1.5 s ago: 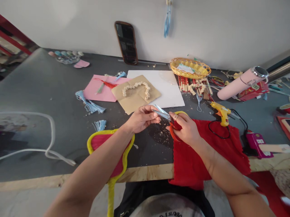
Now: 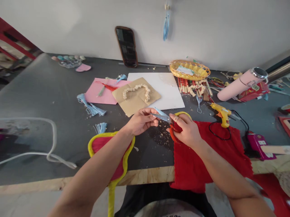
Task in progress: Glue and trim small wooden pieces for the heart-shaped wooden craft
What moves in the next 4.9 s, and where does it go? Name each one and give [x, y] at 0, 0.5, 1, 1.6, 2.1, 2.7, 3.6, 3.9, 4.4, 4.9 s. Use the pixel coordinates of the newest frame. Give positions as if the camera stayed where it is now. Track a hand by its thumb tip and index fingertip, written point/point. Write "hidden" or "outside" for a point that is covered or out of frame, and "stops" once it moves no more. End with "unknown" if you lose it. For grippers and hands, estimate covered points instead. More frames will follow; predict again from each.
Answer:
left hand: [157, 117]/[157, 115] [157, 117]/[156, 116] [157, 118]/[157, 116] [157, 116]/[157, 116] [157, 117]/[155, 117] [156, 115]/[155, 115] [155, 112]/[155, 109] [155, 113]/[155, 110] [158, 116]/[158, 113] [158, 118]/[158, 115]

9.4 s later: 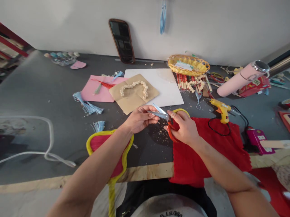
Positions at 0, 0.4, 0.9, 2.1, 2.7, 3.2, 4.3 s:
scissors with red and yellow handles: [169, 118] [169, 118] [169, 119] [174, 114] [169, 118] stops

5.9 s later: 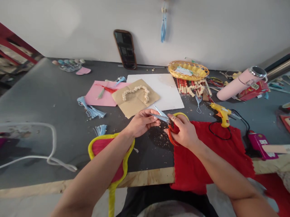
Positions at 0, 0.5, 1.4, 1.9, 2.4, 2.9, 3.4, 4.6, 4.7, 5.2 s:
scissors with red and yellow handles: [169, 121] [169, 121] [169, 121] [172, 119] [169, 121] [174, 118] [180, 113] [180, 110] [181, 109] [178, 111]
small pale wooden piece: hidden hidden hidden [159, 117] [158, 116] [158, 114] [158, 114] [153, 113] [154, 114] [154, 111]
left hand: [158, 118]/[158, 115] [158, 119]/[158, 116] [157, 119]/[158, 116] [159, 118]/[159, 116] [158, 118]/[158, 116] [157, 116]/[158, 112] [156, 115]/[157, 114] [152, 112]/[153, 112] [153, 111]/[154, 109] [154, 113]/[155, 110]
right hand: [165, 129]/[168, 114] [166, 130]/[168, 114] [166, 129]/[167, 115] [168, 128]/[170, 113] [167, 129]/[168, 115] [169, 126]/[173, 112] [175, 120]/[182, 105] [180, 118]/[181, 108] [180, 117]/[183, 106] [177, 121]/[180, 107]

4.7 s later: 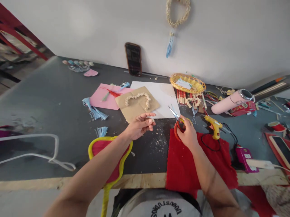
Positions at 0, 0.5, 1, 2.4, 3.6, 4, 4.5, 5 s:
scissors with red and yellow handles: [179, 119] [176, 121] [172, 125] [178, 119] stops
small pale wooden piece: [154, 123] [154, 120] [155, 121] [156, 122] [162, 133] [162, 133] [163, 130] hidden
left hand: [153, 120]/[154, 117] [154, 121]/[155, 118] [156, 123]/[155, 120] [158, 125]/[157, 121] [165, 133]/[163, 136] [164, 133]/[163, 137] [165, 132]/[164, 129] [136, 111]/[134, 107]
right hand: [177, 126]/[180, 116] [174, 130]/[177, 117] [171, 133]/[172, 121] [179, 126]/[182, 117] [164, 133]/[161, 131] [164, 134]/[161, 131] [165, 134]/[162, 130] [171, 133]/[168, 128]

